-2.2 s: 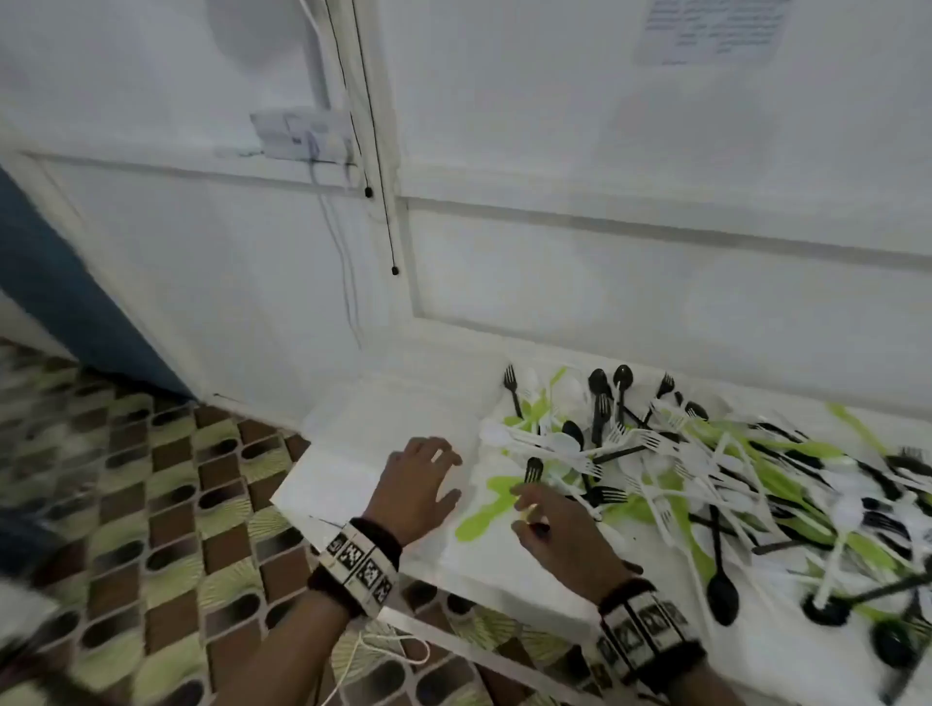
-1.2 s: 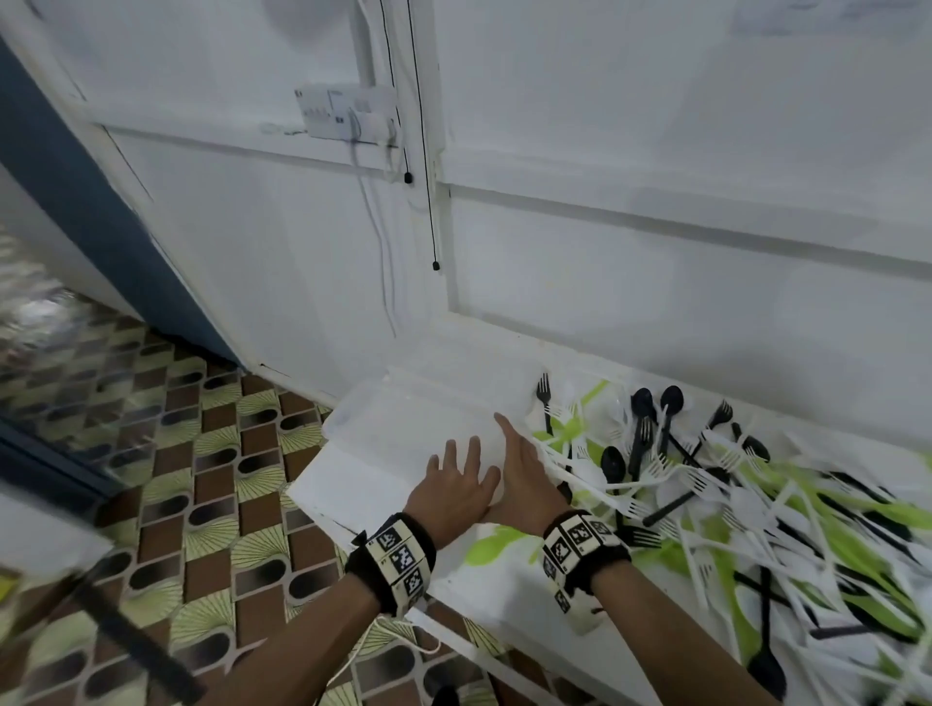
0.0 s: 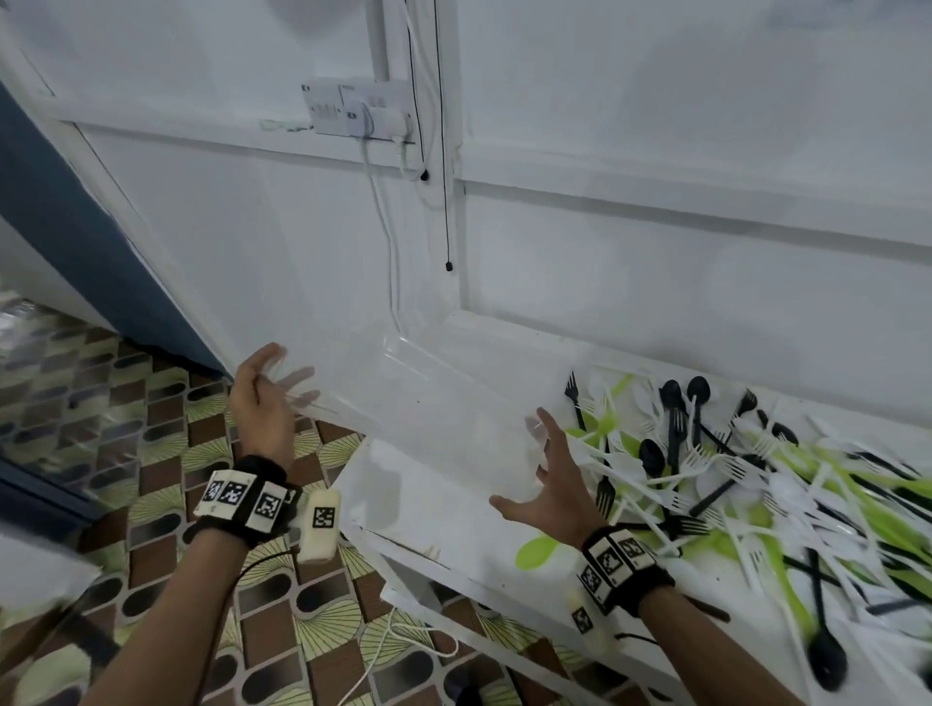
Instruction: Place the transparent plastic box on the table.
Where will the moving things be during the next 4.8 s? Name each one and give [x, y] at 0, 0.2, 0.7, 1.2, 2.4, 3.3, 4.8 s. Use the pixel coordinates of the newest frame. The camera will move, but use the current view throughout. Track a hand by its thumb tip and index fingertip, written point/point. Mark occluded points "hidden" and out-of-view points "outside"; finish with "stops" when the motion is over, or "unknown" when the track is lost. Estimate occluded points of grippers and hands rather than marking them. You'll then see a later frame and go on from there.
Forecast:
transparent plastic box: [408, 415] [426, 429] [438, 448] stops
transparent plastic box: [488, 358] [488, 358] [488, 358] [488, 358] [487, 367] [477, 369] [483, 377]
left hand: [264, 378]/[274, 350] [330, 407]/[339, 391] [361, 408]/[368, 421] [444, 402]/[451, 373] [515, 362]/[538, 336] [394, 361]/[402, 350] [503, 375]/[513, 359]
right hand: [493, 503]/[538, 417] [484, 506]/[528, 418] [476, 527]/[527, 439] [542, 425]/[578, 360] [535, 424]/[568, 356] [522, 418]/[561, 356] [640, 445]/[626, 434]

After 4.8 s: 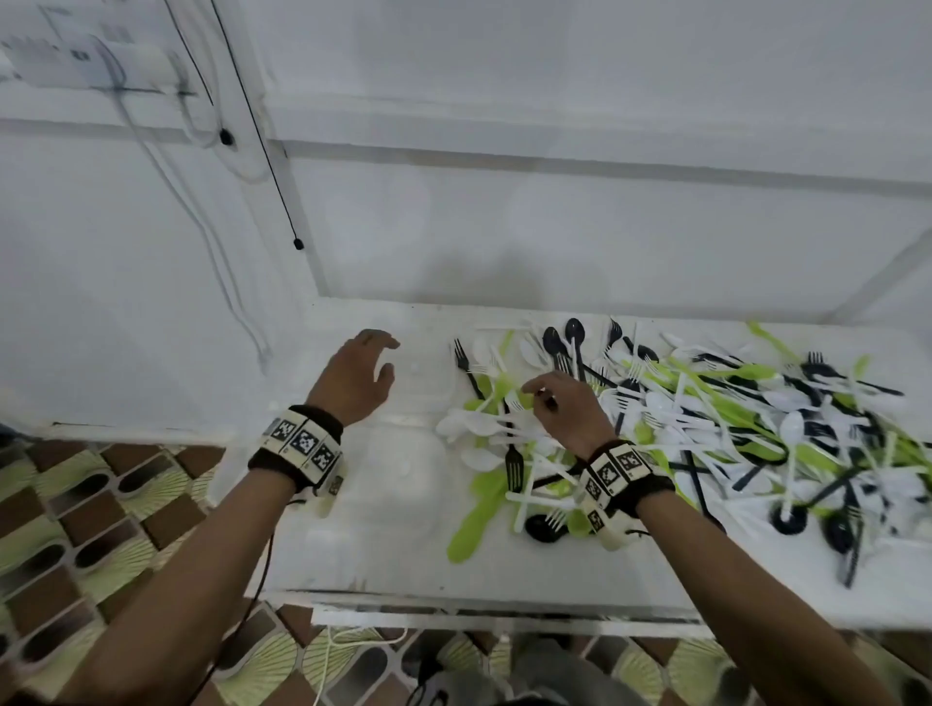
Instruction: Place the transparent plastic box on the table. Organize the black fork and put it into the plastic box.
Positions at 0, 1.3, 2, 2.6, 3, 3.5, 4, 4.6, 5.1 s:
bunch of black plastic forks: hidden [509, 441] [474, 431] [499, 390] [516, 414] [563, 429] [589, 425] [542, 400] [530, 388]
bunch of black plastic forks: [466, 367] [466, 367] [462, 358] [481, 325] [522, 325] [607, 339] [659, 390] [573, 378] [566, 380]
left hand: [386, 367]/[393, 347] [517, 449]/[513, 438] [469, 419]/[473, 401] [482, 425]/[500, 421] [523, 452]/[551, 465] [583, 470]/[574, 480] [595, 461]/[604, 459] [555, 397]/[567, 410] [531, 419]/[563, 426]
right hand: [538, 402]/[523, 395] [575, 410]/[575, 410] [471, 381]/[469, 357] [490, 353]/[492, 342] [530, 363]/[532, 349] [616, 358]/[615, 352] [674, 400]/[651, 399] [581, 391]/[584, 393] [574, 402]/[587, 411]

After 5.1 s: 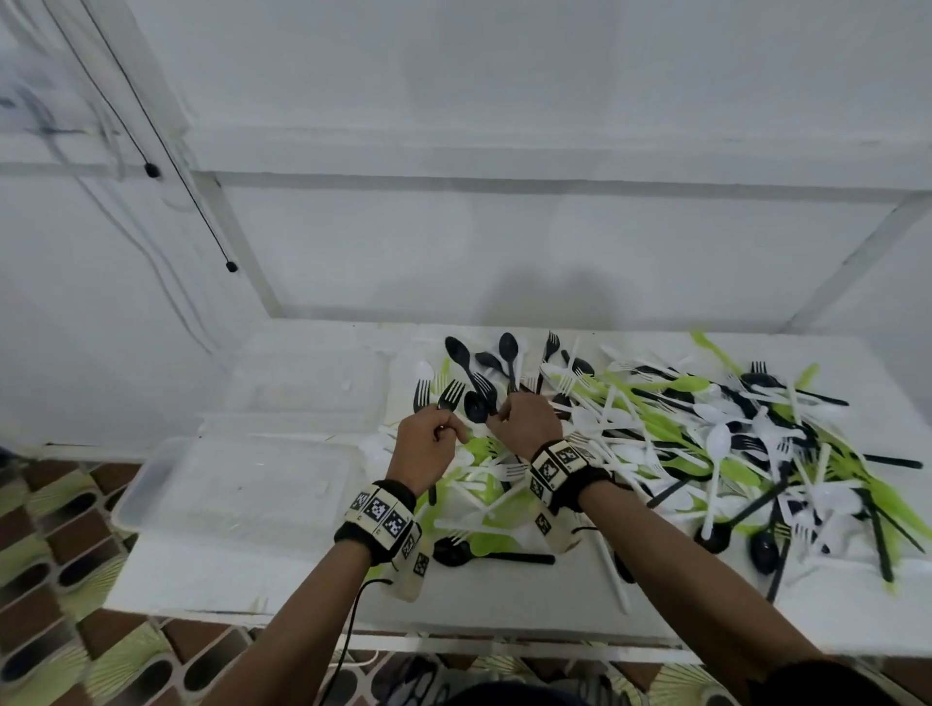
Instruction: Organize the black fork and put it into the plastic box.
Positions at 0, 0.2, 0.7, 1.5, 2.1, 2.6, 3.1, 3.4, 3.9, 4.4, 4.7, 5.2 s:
bunch of black plastic forks: [437, 405] [455, 402] [498, 398] [526, 349] [542, 323] [546, 337] [514, 323] [468, 366] [449, 382] [481, 382] [490, 391] [562, 442]
bunch of black plastic forks: [489, 396] [514, 380] [582, 377] [606, 373] [663, 384] [656, 386] [602, 376] [566, 383] [562, 388] [544, 393] [607, 373] [615, 403]
left hand: [441, 436]/[466, 443] [453, 436]/[477, 444] [522, 417]/[518, 430] [539, 366]/[539, 366] [555, 343]/[544, 344] [562, 348]/[549, 351] [533, 334]/[518, 334] [487, 379]/[474, 379] [470, 392]/[458, 375] [496, 397]/[478, 406] [490, 402]/[502, 413] [585, 463]/[578, 443]
right hand: [494, 418]/[508, 427] [500, 402]/[510, 406] [588, 398]/[580, 412] [601, 388]/[590, 391] [650, 409]/[635, 404] [649, 404]/[626, 400] [592, 393]/[583, 406] [551, 418]/[568, 398] [557, 408]/[577, 401] [540, 402]/[547, 408] [604, 388]/[611, 393] [605, 425]/[604, 405]

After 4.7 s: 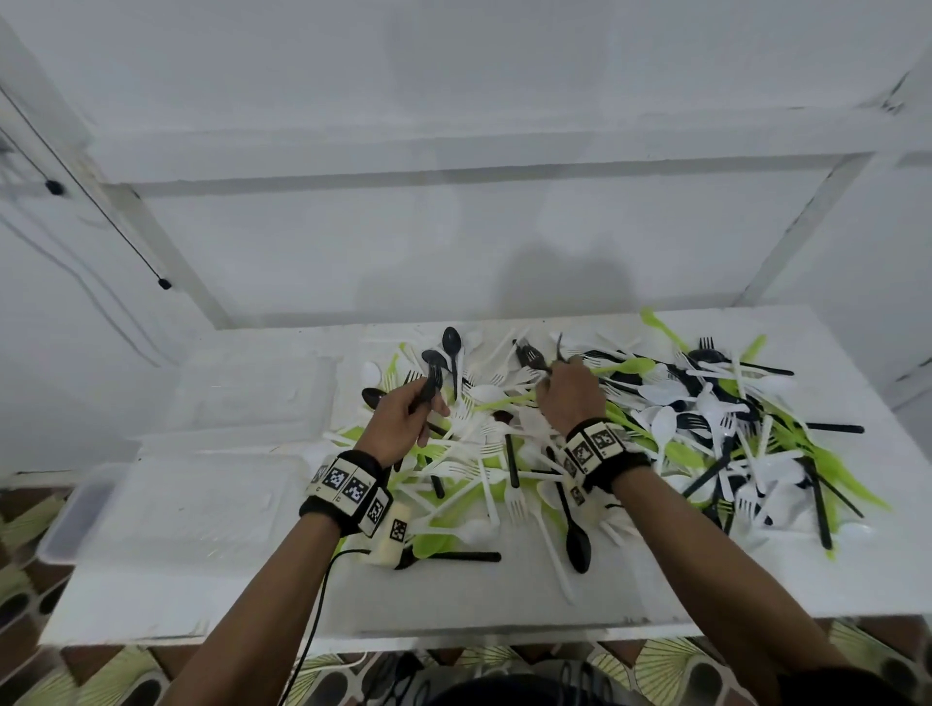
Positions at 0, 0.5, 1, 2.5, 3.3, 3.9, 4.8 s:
bunch of black plastic forks: [424, 390] [503, 436] [453, 449] [430, 463] [439, 417] [517, 385] [541, 374]
bunch of black plastic forks: [542, 362] [549, 393] [577, 383] [561, 435] [501, 428] [592, 419] [596, 375]
left hand: [426, 401]/[437, 412] [525, 456]/[521, 435] [458, 470]/[453, 459] [447, 492]/[447, 479] [446, 445]/[452, 438] [529, 400]/[530, 384] [527, 391]/[543, 390]
right hand: [545, 377]/[554, 381] [546, 415]/[547, 394] [585, 404]/[589, 411] [558, 485]/[579, 457] [497, 461]/[508, 454] [599, 437]/[608, 442] [601, 386]/[605, 396]

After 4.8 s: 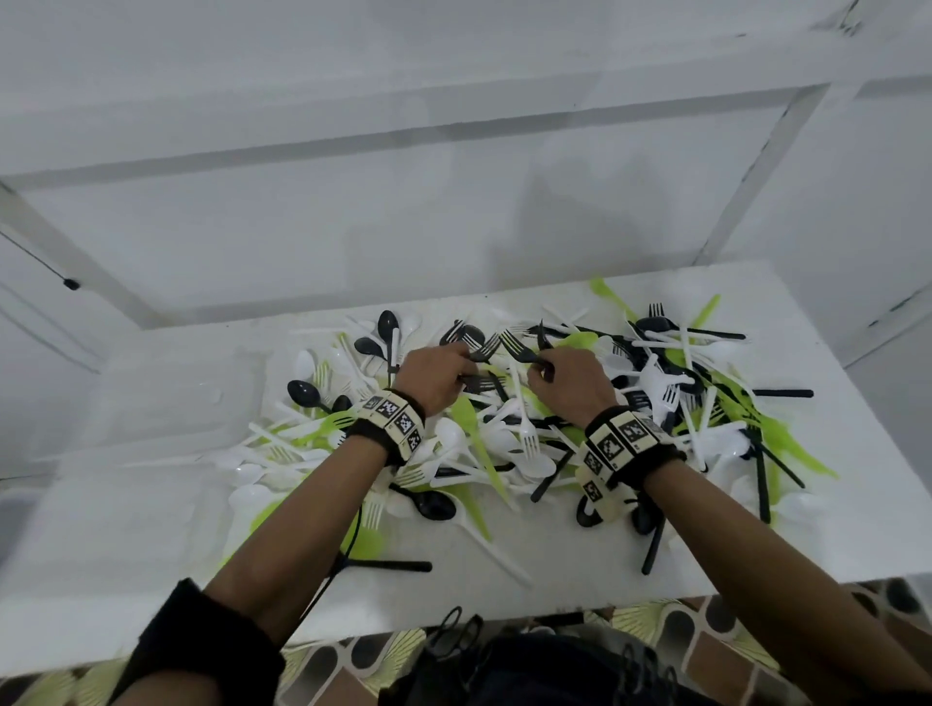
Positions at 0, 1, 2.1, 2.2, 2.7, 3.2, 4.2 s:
bunch of black plastic forks: [475, 358] [486, 369] [456, 350] [457, 353] [443, 368] [452, 382] [469, 371]
bunch of black plastic forks: [529, 357] [541, 361] [563, 320] [564, 310] [549, 312] [534, 315] [589, 283]
left hand: [460, 378]/[478, 375] [484, 389]/[489, 386] [479, 341]/[473, 375] [485, 354]/[474, 384] [466, 386]/[439, 400] [475, 398]/[449, 411] [494, 399]/[473, 403]
right hand: [534, 369]/[540, 378] [541, 373]/[546, 378] [552, 331]/[555, 327] [560, 320]/[564, 320] [563, 325]/[564, 326] [542, 339]/[541, 322] [576, 289]/[573, 294]

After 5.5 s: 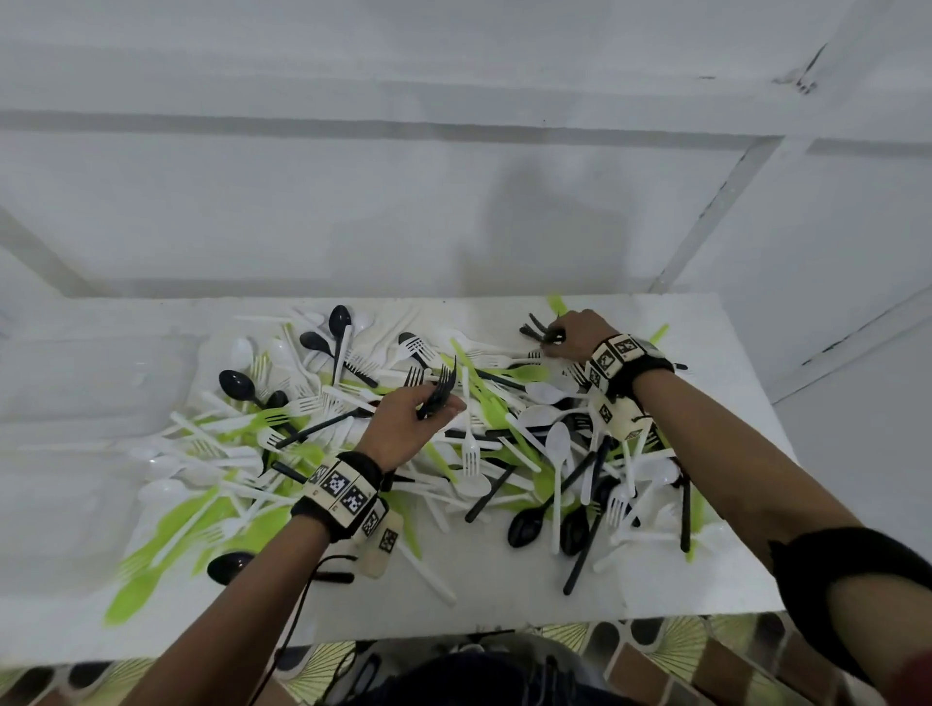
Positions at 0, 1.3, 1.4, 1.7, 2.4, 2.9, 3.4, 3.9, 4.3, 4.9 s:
bunch of black plastic forks: [435, 395] [480, 353] [486, 353] [494, 352] [475, 364] [484, 378] [509, 395] [600, 457] [582, 447] [439, 424]
bunch of black plastic forks: [545, 332] [538, 319] [545, 320] [579, 327] [568, 450] [596, 399] [683, 353] [736, 425] [740, 425] [567, 417]
left hand: [451, 408]/[460, 409] [509, 364]/[504, 353] [512, 361]/[510, 362] [506, 370]/[501, 375] [485, 392]/[477, 394] [497, 392]/[502, 401] [509, 409]/[529, 433] [612, 498]/[595, 486] [584, 475]/[562, 465] [454, 444]/[437, 442]
right hand: [542, 347]/[550, 342] [518, 328]/[538, 326] [524, 320]/[542, 321] [559, 325]/[566, 330] [581, 467]/[565, 433] [591, 405]/[585, 383] [663, 351]/[655, 340] [715, 435]/[698, 440] [729, 430]/[703, 429] [553, 446]/[557, 398]

